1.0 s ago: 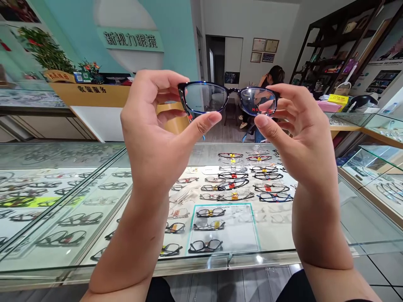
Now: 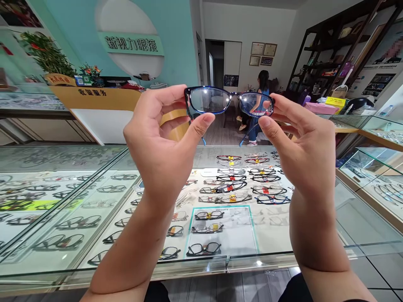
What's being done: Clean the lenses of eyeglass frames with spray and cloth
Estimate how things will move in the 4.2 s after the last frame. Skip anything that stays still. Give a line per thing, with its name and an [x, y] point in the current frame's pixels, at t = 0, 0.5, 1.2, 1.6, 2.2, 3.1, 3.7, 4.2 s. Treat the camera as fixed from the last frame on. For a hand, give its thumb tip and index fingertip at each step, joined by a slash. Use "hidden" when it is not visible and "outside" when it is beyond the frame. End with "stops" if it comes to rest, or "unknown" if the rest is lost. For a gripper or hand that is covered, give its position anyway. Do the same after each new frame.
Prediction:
left hand: [217, 120]/[191, 91] [220, 118]/[193, 93] [216, 117]/[191, 86] [220, 119]/[195, 87] [222, 119]/[190, 88] [231, 128]/[185, 85] [227, 127]/[183, 83] [223, 118]/[185, 81]
right hand: [263, 119]/[263, 97] [259, 120]/[256, 98] [263, 118]/[270, 87] [261, 121]/[272, 78] [259, 121]/[267, 87] [257, 126]/[268, 87] [260, 121]/[271, 86] [261, 120]/[275, 81]

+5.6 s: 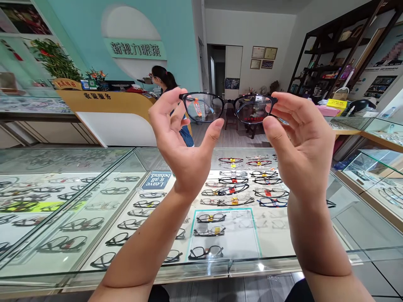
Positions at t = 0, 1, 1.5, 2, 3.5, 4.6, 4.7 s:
blue-framed eyeglasses: [229, 107] [238, 115] [235, 117] [240, 149] [219, 107] stops
left hand: [227, 124]/[182, 92] [236, 135]/[193, 97] [236, 130]/[193, 87] [226, 130]/[239, 129] [221, 122]/[175, 84] [214, 120]/[182, 89] [216, 121]/[180, 91]
right hand: [266, 122]/[268, 94] [288, 107]/[279, 102] [280, 113]/[270, 105] [240, 152]/[231, 122] [261, 122]/[259, 95] [265, 120]/[258, 102] [266, 120]/[258, 102]

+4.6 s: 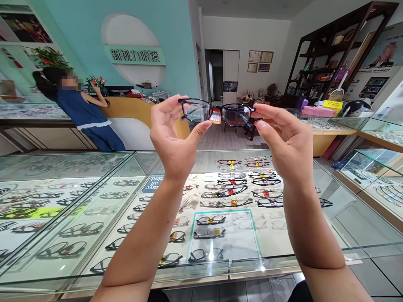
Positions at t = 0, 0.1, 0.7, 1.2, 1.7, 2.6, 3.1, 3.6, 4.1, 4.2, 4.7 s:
blue-framed eyeglasses: [217, 112] [218, 113] [218, 114] [221, 169] [226, 192] [302, 180] [300, 183] stops
black-framed eyeglasses: hidden hidden hidden hidden hidden hidden hidden hidden [287, 154] [272, 150] [234, 165]
left hand: [211, 124]/[180, 96] [213, 125]/[179, 97] [213, 128]/[181, 96] [215, 154]/[228, 136] unknown
right hand: [259, 124]/[252, 107] [259, 123]/[252, 106] [267, 118]/[257, 111] [230, 154]/[218, 153] [238, 178]/[231, 180] [300, 177]/[297, 176] [299, 169]/[293, 170] [290, 168]/[292, 171] [288, 150]/[286, 154] [278, 149]/[270, 151] [240, 159]/[237, 161]

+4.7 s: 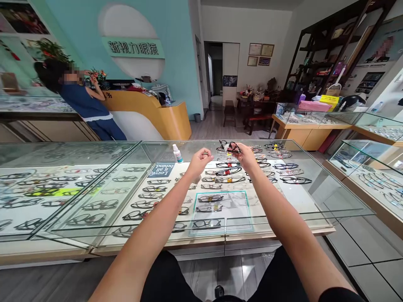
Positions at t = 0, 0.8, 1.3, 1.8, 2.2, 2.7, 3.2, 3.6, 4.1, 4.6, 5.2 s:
black-framed eyeglasses: [229, 148] [224, 156] [222, 157] [218, 156] [215, 158] [215, 158] [218, 159] [216, 160] [217, 161] [217, 167] [221, 155]
left hand: [216, 157]/[208, 158] [215, 167]/[208, 166] [217, 164]/[202, 169] [217, 158]/[210, 158] [215, 157]/[213, 156] [216, 159]/[210, 155] [216, 160]/[214, 156] [214, 161]/[212, 160] [207, 158]/[207, 159] [197, 153]/[199, 151] [212, 160]/[215, 157]
right hand: [233, 143]/[231, 145] [225, 151]/[226, 154] [223, 152]/[222, 155] [220, 154]/[219, 154] [219, 156]/[217, 156] [216, 159]/[218, 161] [219, 158]/[221, 157] [216, 160]/[221, 163] [216, 163]/[222, 165] [215, 168]/[220, 172] [221, 156]/[221, 157]

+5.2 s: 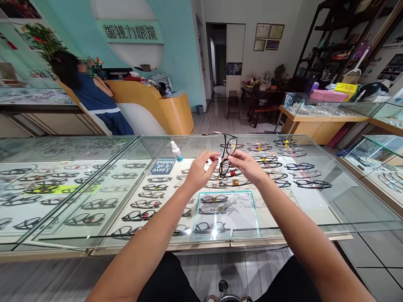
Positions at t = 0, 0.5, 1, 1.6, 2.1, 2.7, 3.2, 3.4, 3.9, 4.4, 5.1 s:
black-framed eyeglasses: [227, 155] [226, 157] [228, 157] [232, 155] [252, 147] [246, 150] [245, 151] [244, 150] [245, 149] [239, 151] [221, 163]
small spray bottle: [177, 151] [177, 151] [177, 151] [177, 151] [177, 151] [177, 151] [177, 151] [176, 150] [189, 148] [191, 160] [206, 164]
left hand: [217, 160]/[219, 156] [221, 167]/[226, 158] [222, 164]/[223, 160] [224, 169]/[222, 171] [195, 148]/[197, 151] [167, 143]/[170, 150] [171, 145]/[172, 150] [183, 151]/[174, 146] [194, 147]/[193, 145] [169, 139]/[193, 164] [210, 156]/[209, 168]
right hand: [227, 157]/[227, 157] [225, 161]/[225, 159] [227, 158]/[228, 157] [232, 155]/[231, 155] [252, 148]/[251, 147] [246, 151]/[247, 149] [244, 152]/[246, 150] [244, 152]/[245, 149] [244, 150]/[246, 149] [239, 153]/[239, 153] [221, 165]/[225, 169]

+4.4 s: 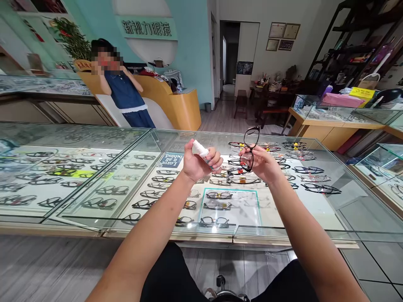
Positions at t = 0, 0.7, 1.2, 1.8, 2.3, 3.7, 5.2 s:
black-framed eyeglasses: [249, 148] [231, 160] [237, 155] [233, 159] [235, 157] [238, 155] [242, 153]
small spray bottle: [203, 154] [216, 160] [220, 163] [215, 159] [190, 142] [192, 148] [192, 148]
beige cleaning cloth: [197, 176] [197, 176] [197, 176] [197, 176] [197, 176] [203, 175] [231, 170]
left hand: [184, 132]/[204, 159] [221, 152]/[219, 164] [230, 161]/[222, 169] [221, 150]/[218, 162] [195, 142]/[195, 141] [209, 174]/[206, 171] [230, 152]/[224, 159]
right hand: [250, 151]/[249, 151] [232, 161]/[235, 166] [236, 155]/[238, 158] [233, 159]/[235, 162] [235, 157]/[237, 161] [238, 155]/[239, 159] [240, 153]/[242, 155]

